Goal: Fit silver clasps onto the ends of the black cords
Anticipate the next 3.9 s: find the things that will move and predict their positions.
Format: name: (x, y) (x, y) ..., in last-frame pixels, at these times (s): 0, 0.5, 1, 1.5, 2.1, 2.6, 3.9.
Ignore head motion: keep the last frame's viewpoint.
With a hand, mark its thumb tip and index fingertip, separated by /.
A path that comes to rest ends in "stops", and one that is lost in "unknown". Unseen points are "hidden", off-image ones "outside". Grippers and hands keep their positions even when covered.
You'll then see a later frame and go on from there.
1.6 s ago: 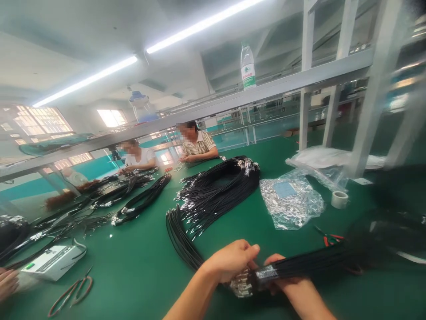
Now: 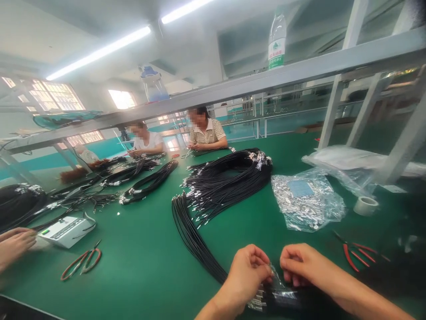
taped bundle of black cords with silver clasps: (306, 300) (308, 298) (314, 299) (315, 301) (313, 301) (326, 308) hidden
left hand: (274, 272)/(267, 262) (272, 272)/(268, 260) (281, 273)/(275, 265) (275, 265)/(270, 263) (282, 284)/(278, 284) outside (256, 289)/(232, 235)
right hand: (279, 264)/(285, 273) (274, 263)/(277, 271) (277, 261)/(279, 267) (277, 260)/(280, 269) (289, 280)/(294, 295) outside unknown

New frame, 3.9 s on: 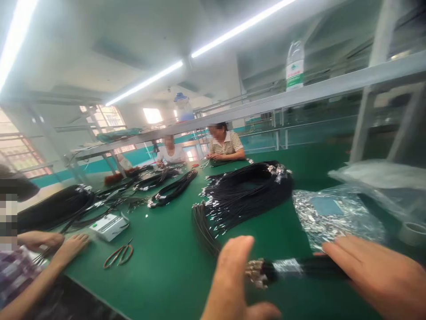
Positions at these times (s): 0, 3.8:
loose bundle of black cords: (208, 242) (201, 253)
left hand: (275, 301)/(251, 243) (215, 251)/(216, 251)

